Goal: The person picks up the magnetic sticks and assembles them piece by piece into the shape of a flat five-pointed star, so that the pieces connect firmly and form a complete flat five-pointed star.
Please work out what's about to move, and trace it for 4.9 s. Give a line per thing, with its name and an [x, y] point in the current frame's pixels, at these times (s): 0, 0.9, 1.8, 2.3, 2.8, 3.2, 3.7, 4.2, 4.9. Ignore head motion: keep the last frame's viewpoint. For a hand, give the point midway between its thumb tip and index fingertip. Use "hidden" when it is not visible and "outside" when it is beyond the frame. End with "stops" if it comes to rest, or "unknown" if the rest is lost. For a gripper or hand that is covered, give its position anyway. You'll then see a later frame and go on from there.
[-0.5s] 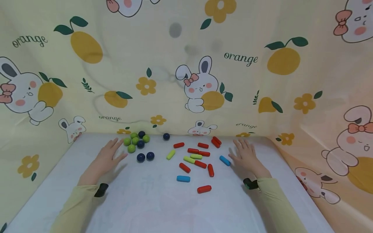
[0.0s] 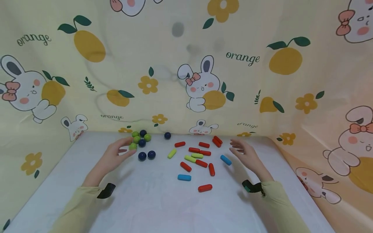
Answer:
red magnetic stick: [205, 188] [205, 188] [205, 188] [203, 187] [193, 186] [186, 183] [182, 184] [180, 187] [181, 188]
left hand: [140, 145] [183, 184] [202, 187] [203, 188] [194, 186] [188, 182] [183, 184] [176, 182] [148, 154]
right hand: [233, 144] [215, 176] [208, 185] [206, 187] [196, 186] [189, 184] [185, 185] stops

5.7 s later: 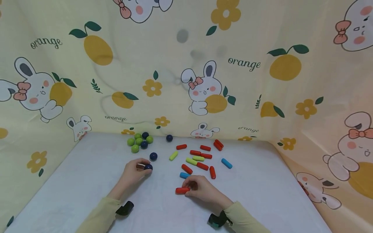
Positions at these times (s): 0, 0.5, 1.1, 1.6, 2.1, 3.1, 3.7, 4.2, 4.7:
dark blue magnetic ball: [149, 168] [166, 181] [171, 186] stops
left hand: [155, 166] [172, 179] [177, 182] [176, 183] [177, 184] [174, 184] stops
right hand: [186, 189] [187, 188] [187, 187] [186, 188] [186, 189] [190, 174] [188, 175] [188, 176] [183, 178]

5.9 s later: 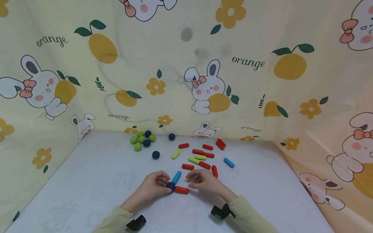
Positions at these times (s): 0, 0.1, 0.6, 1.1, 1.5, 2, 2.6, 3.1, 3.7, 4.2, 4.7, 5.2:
red magnetic stick: [182, 190] [182, 189] [182, 188] [182, 183] [183, 182] [183, 183] [180, 180] stops
light blue magnetic stick: [177, 177] [176, 177] [171, 181] [169, 181] [170, 184] [171, 186] [171, 188] [172, 191] [175, 192] stops
dark blue magnetic ball: [171, 186] [171, 187] [171, 192] [173, 190] [177, 192] [179, 193] [182, 190] [184, 190] [186, 188] stops
dark blue magnetic ball: [156, 155] [156, 155] [156, 155] [156, 155] [156, 155] [156, 155] [156, 155] [156, 155] [156, 155] [158, 158] [168, 168] [171, 171]
left hand: [175, 184] [175, 183] [176, 184] [173, 181] [173, 184] [173, 185] [170, 189] [169, 189] [157, 154] [164, 158] [173, 166] [176, 169]
right hand: [191, 181] [190, 184] [186, 184] [185, 178] [187, 177] [186, 190] [184, 189] [186, 188] [188, 187] [189, 185] stops

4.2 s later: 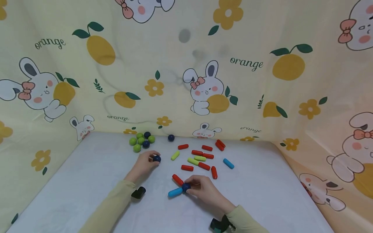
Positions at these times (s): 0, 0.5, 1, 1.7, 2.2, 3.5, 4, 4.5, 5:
dark blue magnetic ball: [186, 187] [186, 187] [186, 186] [183, 191] [181, 192] [181, 193] stops
dark blue magnetic ball: [157, 159] [167, 169] [170, 172] [174, 172] stops
green magnetic ball: [137, 148] [137, 148] [137, 148] [137, 148] hidden [142, 158] [155, 182] [159, 187] [159, 186]
left hand: [163, 159] [172, 167] [175, 170] [175, 168] [153, 149] [148, 157] [161, 178] [165, 184] [165, 184]
right hand: [189, 186] [188, 185] [188, 185] [185, 190] [184, 191] stops

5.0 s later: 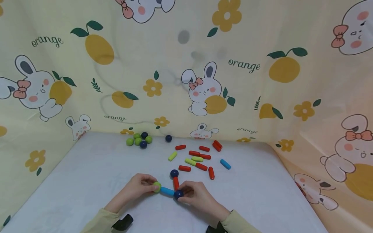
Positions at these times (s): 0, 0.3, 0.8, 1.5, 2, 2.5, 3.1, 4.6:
red magnetic stick: [176, 184] [175, 185] [175, 186] [170, 192] [166, 197] stops
light blue magnetic stick: [167, 192] [166, 192] [165, 191] [159, 188] stops
dark blue magnetic ball: [178, 195] [177, 196] [174, 198] [160, 200] [153, 199] stops
dark blue magnetic ball: [174, 173] [175, 174] [177, 176] [179, 184] [178, 194] [178, 194] stops
green magnetic ball: [157, 186] [156, 186] [156, 184] [158, 177] [164, 177] stops
red magnetic stick: [185, 168] [185, 168] [185, 168] [185, 168] [185, 168] [184, 168] [176, 172] [172, 173]
left hand: [163, 184] [161, 183] [161, 182] [162, 174] [169, 176] stops
right hand: [181, 194] [179, 195] [182, 175] [180, 181] [182, 183] [187, 167] [178, 170] [178, 190]

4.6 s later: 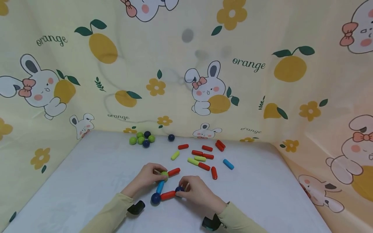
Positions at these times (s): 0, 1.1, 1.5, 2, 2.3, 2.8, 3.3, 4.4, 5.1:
red magnetic stick: [168, 195] [182, 183] [182, 186] hidden hidden hidden hidden hidden hidden
light blue magnetic stick: [160, 186] [172, 191] [173, 191] [171, 192] [176, 196] hidden hidden hidden hidden
dark blue magnetic ball: [156, 199] [184, 195] [184, 195] [186, 197] [189, 201] hidden hidden hidden hidden
dark blue magnetic ball: [180, 191] [179, 173] [179, 173] [180, 172] [185, 174] stops
green magnetic ball: [164, 175] [162, 187] [162, 187] [164, 189] [167, 190] stops
red magnetic stick: [174, 172] [158, 175] [158, 175] [160, 178] [164, 179] stops
left hand: [172, 173] [165, 177] [164, 176] [163, 177] [165, 178] [167, 178] [165, 155] [175, 138] [174, 141]
right hand: [180, 190] [183, 170] [175, 171] [170, 185] stops

